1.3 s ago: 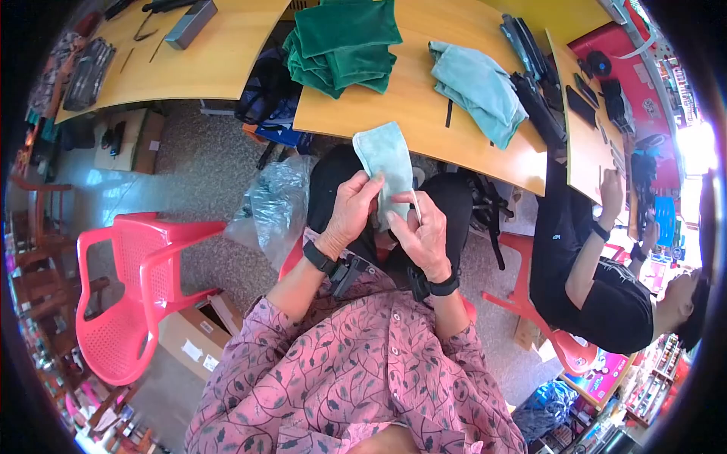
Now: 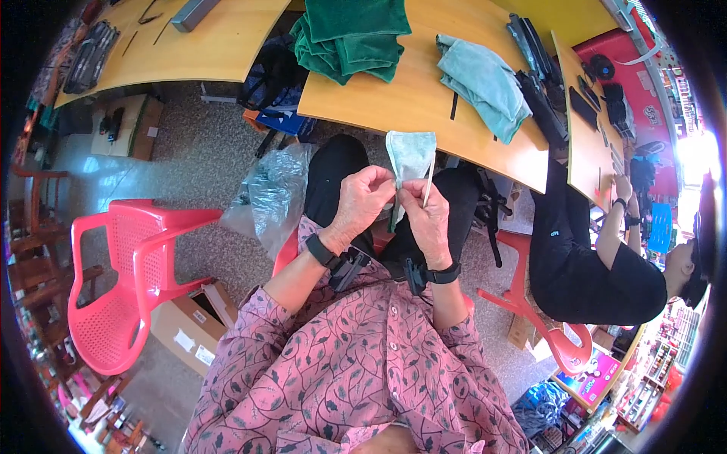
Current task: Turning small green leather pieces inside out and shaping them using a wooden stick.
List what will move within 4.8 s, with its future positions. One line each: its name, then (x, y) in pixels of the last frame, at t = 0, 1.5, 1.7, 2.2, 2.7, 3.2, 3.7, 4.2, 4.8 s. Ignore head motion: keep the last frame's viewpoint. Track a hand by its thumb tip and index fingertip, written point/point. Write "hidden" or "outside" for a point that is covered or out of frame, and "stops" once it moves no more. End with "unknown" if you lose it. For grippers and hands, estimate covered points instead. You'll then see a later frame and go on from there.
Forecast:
small green fabric pouch: (410, 162) (404, 169) (404, 170) (392, 169) (386, 175) (378, 178) (376, 180) (368, 157) (384, 168)
thin wooden stick: (429, 179) (438, 175) (419, 185) (410, 179) (412, 172) (409, 115) (405, 98) (399, 103) (399, 103)
left hand: (393, 183)/(392, 183) (395, 185)/(389, 187) (389, 188)/(383, 186) (389, 184)/(387, 180) (385, 177)/(388, 171) (373, 172)/(378, 172) (375, 176)/(379, 174) (370, 171)/(370, 169) (382, 180)/(378, 178)
right hand: (404, 190)/(402, 186) (413, 185)/(406, 191) (399, 193)/(398, 199) (396, 188)/(398, 194) (391, 188)/(393, 194) (408, 136)/(410, 126) (407, 114)/(409, 98) (380, 172)/(383, 167) (394, 175)/(394, 180)

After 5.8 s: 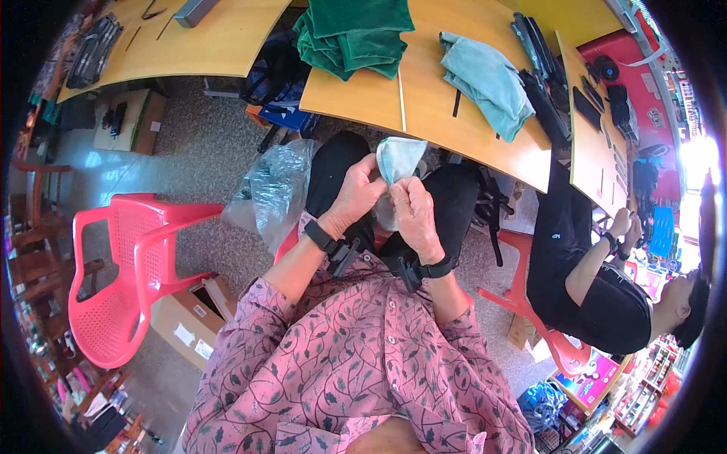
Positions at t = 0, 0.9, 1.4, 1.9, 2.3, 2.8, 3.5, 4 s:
small green fabric pouch: (398, 165) (383, 179) (384, 191) (382, 193) (374, 177) (401, 189) (401, 196) (409, 209)
left hand: (393, 180)/(393, 167) (378, 169)/(382, 160) (389, 179)/(395, 171) (383, 179)/(390, 170) (372, 177)/(370, 167) (402, 194)/(396, 189) (402, 188)/(403, 184) (406, 200)/(414, 202)
right hand: (394, 187)/(398, 192) (385, 189)/(391, 185) (406, 175)/(403, 172) (403, 173)/(397, 181) (385, 186)/(388, 189) (411, 175)/(414, 181) (413, 173)/(416, 181) (408, 173)/(418, 171)

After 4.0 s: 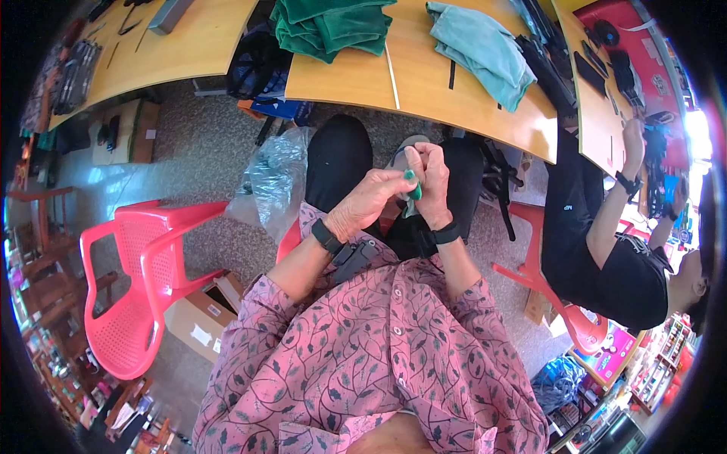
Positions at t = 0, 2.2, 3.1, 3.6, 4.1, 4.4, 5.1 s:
small green fabric pouch: (411, 190) (397, 190) (399, 175) (403, 197) (405, 201) (414, 198) (407, 154)
left hand: (407, 180)/(416, 182) (392, 160)/(400, 158) (393, 165)/(391, 161) (405, 180)/(408, 170) (411, 177)/(413, 162) (412, 185)/(416, 173) (395, 164)/(390, 163)
right hand: (407, 153)/(418, 149) (415, 162)/(419, 161) (420, 162)/(422, 164) (431, 152)/(434, 158) (423, 153)/(429, 158) (428, 149)/(424, 156) (440, 142)/(439, 142)

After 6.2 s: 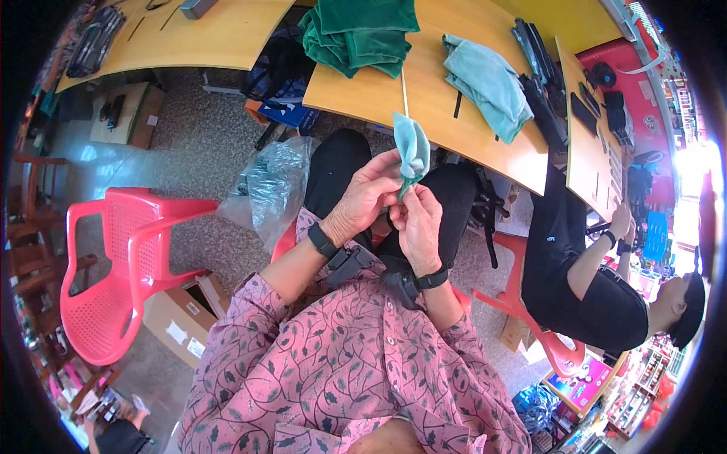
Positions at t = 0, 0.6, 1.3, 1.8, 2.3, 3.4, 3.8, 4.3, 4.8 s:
small green fabric pouch: (411, 152) (401, 147) (417, 160) (425, 166) (415, 166) (397, 158) (395, 172) (383, 168) (386, 183)
left hand: (397, 181)/(404, 151) (395, 176)/(394, 152) (400, 184)/(411, 165) (406, 188)/(405, 176) (396, 185)/(396, 178) (386, 167)/(382, 160) (382, 166)/(384, 151) (377, 161)/(371, 140) (383, 182)/(389, 150)
right hand: (413, 184)/(404, 186) (388, 193)/(380, 196) (425, 170)/(428, 169) (434, 173)/(435, 169) (425, 172)/(425, 169) (384, 197)/(393, 181) (381, 207)/(387, 190) (375, 208)/(379, 194) (403, 181)/(405, 175)

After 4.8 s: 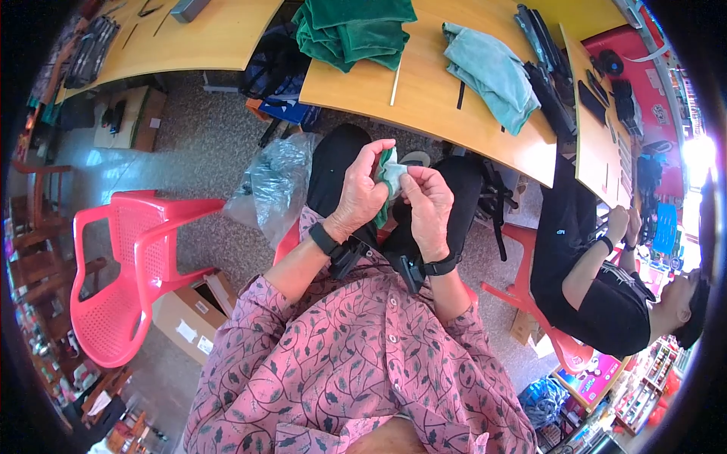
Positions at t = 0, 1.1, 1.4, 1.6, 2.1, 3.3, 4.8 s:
small green fabric pouch: (389, 179) (384, 170) (390, 179) (388, 173) (390, 180) (403, 196) (411, 165)
left hand: (385, 178)/(390, 145) (381, 172)/(374, 152) (381, 181)/(384, 164) (380, 177)/(379, 164) (385, 183)/(386, 168) (404, 196)/(405, 184) (416, 203)/(426, 158)
right hand: (405, 176)/(407, 170) (394, 181)/(398, 176) (409, 171)/(412, 171) (393, 182)/(401, 175) (402, 183)/(401, 182) (429, 158)/(434, 162) (422, 185)/(418, 185)

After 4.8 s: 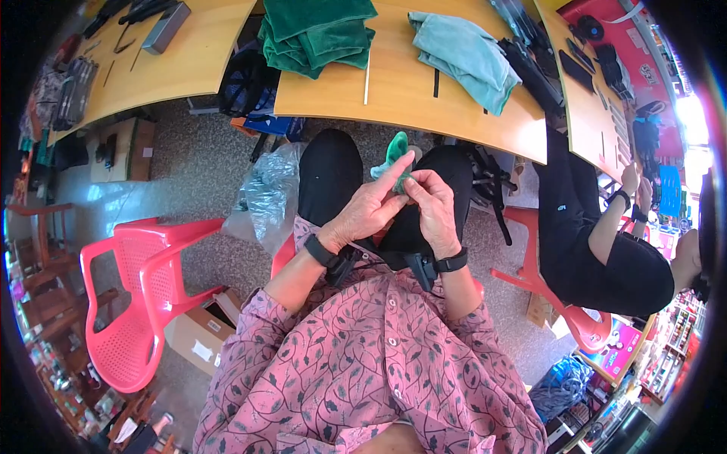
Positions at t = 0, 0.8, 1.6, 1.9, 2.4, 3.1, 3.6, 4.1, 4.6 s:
small green fabric pouch: (394, 161) (425, 160) (405, 168) (400, 172) (403, 175) (405, 182) (383, 177) (405, 173) (399, 178)
left hand: (404, 199)/(408, 153) (399, 194)/(409, 174) (404, 192)/(397, 179) (400, 197)/(392, 181) (397, 198)/(393, 178) (398, 197)/(390, 187) (370, 174)/(364, 164) (393, 190)/(389, 155) (386, 175)/(391, 170)
right hand: (409, 180)/(405, 180) (434, 169)/(432, 172) (417, 175)/(422, 173) (412, 176)/(417, 174) (409, 179)/(416, 177) (419, 165)/(412, 171) (394, 176)/(394, 177) (425, 163)/(423, 161) (433, 172)/(435, 156)

